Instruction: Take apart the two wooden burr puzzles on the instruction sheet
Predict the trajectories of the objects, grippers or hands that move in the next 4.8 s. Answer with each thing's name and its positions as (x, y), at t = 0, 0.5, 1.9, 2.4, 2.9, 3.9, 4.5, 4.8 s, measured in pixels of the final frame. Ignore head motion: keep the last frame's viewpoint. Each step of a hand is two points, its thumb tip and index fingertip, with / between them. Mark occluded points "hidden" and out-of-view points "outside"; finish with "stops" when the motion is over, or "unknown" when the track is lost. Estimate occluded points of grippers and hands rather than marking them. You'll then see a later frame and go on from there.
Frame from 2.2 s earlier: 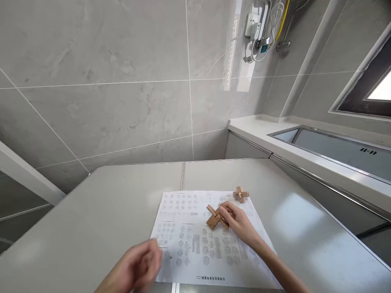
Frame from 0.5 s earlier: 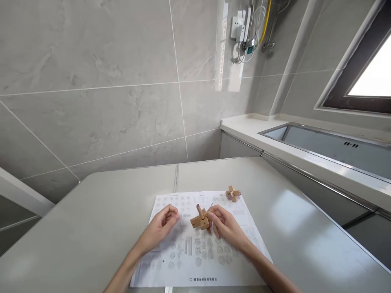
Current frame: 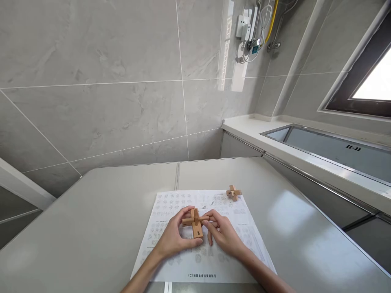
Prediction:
flat wooden puzzle piece with closed slot: (195, 221) (197, 223) (209, 208) (207, 219) (177, 214) (181, 223) (190, 217) (177, 213)
flat notched wooden puzzle piece: (197, 228) (197, 227) (182, 217) (164, 208) (161, 206) stops
flat notched wooden puzzle piece: hidden hidden (206, 204) (202, 216) (175, 212) (175, 217) (154, 201) (153, 201)
left hand: (202, 241)/(197, 208) (202, 240)/(197, 207) (185, 215)/(186, 211) (169, 206)/(166, 207) (169, 209)/(171, 226) (170, 212)/(167, 232) (148, 200)/(146, 221) (148, 202)/(147, 215)
right hand: (203, 219)/(202, 225) (210, 215)/(207, 216) (213, 212)/(218, 222) (213, 221)/(220, 231) (184, 217)/(191, 224) (185, 219)/(187, 226) (191, 216)/(193, 220) (179, 215)/(184, 219)

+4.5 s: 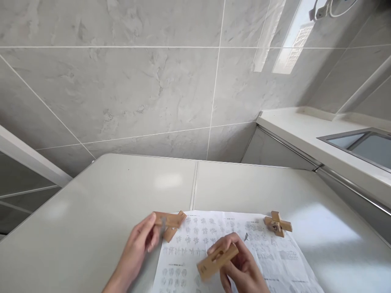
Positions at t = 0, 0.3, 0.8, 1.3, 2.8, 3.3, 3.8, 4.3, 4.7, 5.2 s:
flat wooden puzzle piece with closed slot: (218, 261) (196, 240) (182, 236) (181, 228) (180, 224) stops
flat notched wooden puzzle piece: (174, 228) (174, 228) (174, 228) (177, 220) (172, 220) stops
flat notched wooden puzzle piece: (167, 220) (165, 213) (169, 213) (173, 207) (168, 211) stops
notched wooden burr block: (277, 224) (277, 224) (277, 224) (274, 222) (216, 259) (220, 264) (223, 268) (223, 266) (225, 259) (221, 249)
notched wooden burr block: hidden hidden hidden hidden hidden hidden hidden (226, 274) (230, 269) (225, 263)
left hand: (158, 216)/(154, 243) (158, 213)/(156, 227) (165, 223)/(157, 233) (175, 232)/(177, 212) (223, 272)/(222, 242) unknown
right hand: (217, 256)/(217, 255) (197, 238)/(202, 244) (190, 226)/(190, 228) (284, 229)/(283, 225) unknown

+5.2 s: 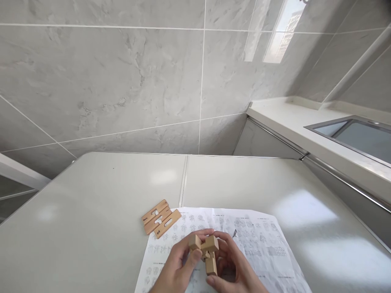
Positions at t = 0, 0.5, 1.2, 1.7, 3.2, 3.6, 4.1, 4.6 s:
notched wooden burr block: (208, 246) (195, 238) (205, 240) (210, 253) (206, 260) (211, 263) (210, 266) (212, 262)
notched wooden burr block: (211, 261) (217, 238) (219, 238) (217, 232) stops
notched wooden burr block: (195, 243) (187, 241) (198, 245) (202, 248) (202, 259) (202, 264) (200, 268) (204, 262)
left hand: (202, 247)/(212, 237) (189, 229)/(200, 233) (195, 234)/(206, 236) (205, 247)/(211, 258) (209, 264)/(211, 266) (203, 264)/(207, 268) (201, 269)/(206, 269) (206, 286)/(213, 262)
right hand: (207, 278)/(207, 237) (219, 249)/(219, 227) (217, 251)/(213, 232) (212, 259)/(211, 251) (211, 266)/(212, 261) (212, 272)/(212, 265) (211, 273)/(213, 266) (219, 265)/(215, 265)

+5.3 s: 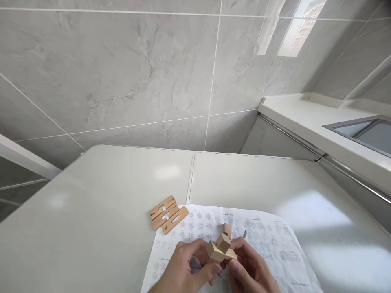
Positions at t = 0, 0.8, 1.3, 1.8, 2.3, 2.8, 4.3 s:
notched wooden burr block: (224, 248) (235, 260) (237, 246) (236, 239) (232, 234) (228, 247) (168, 246)
notched wooden burr block: (226, 231) (226, 231) (226, 231) (226, 231) (226, 231) (225, 246) (160, 267)
notched wooden burr block: (215, 254) (222, 264) (211, 255) (211, 244) (207, 231) (212, 247) (150, 258)
left hand: (226, 270)/(217, 270) (223, 259)/(215, 264) (218, 269)/(216, 243) (214, 260)/(217, 229) (208, 243)/(213, 218) (214, 262)/(222, 226) (170, 262)/(157, 227)
right hand: (231, 258)/(226, 258) (247, 254)/(236, 255) (247, 233)/(240, 241) (242, 225)/(239, 237) (236, 231)/(230, 220) (228, 246)/(217, 227) (243, 238)/(232, 234)

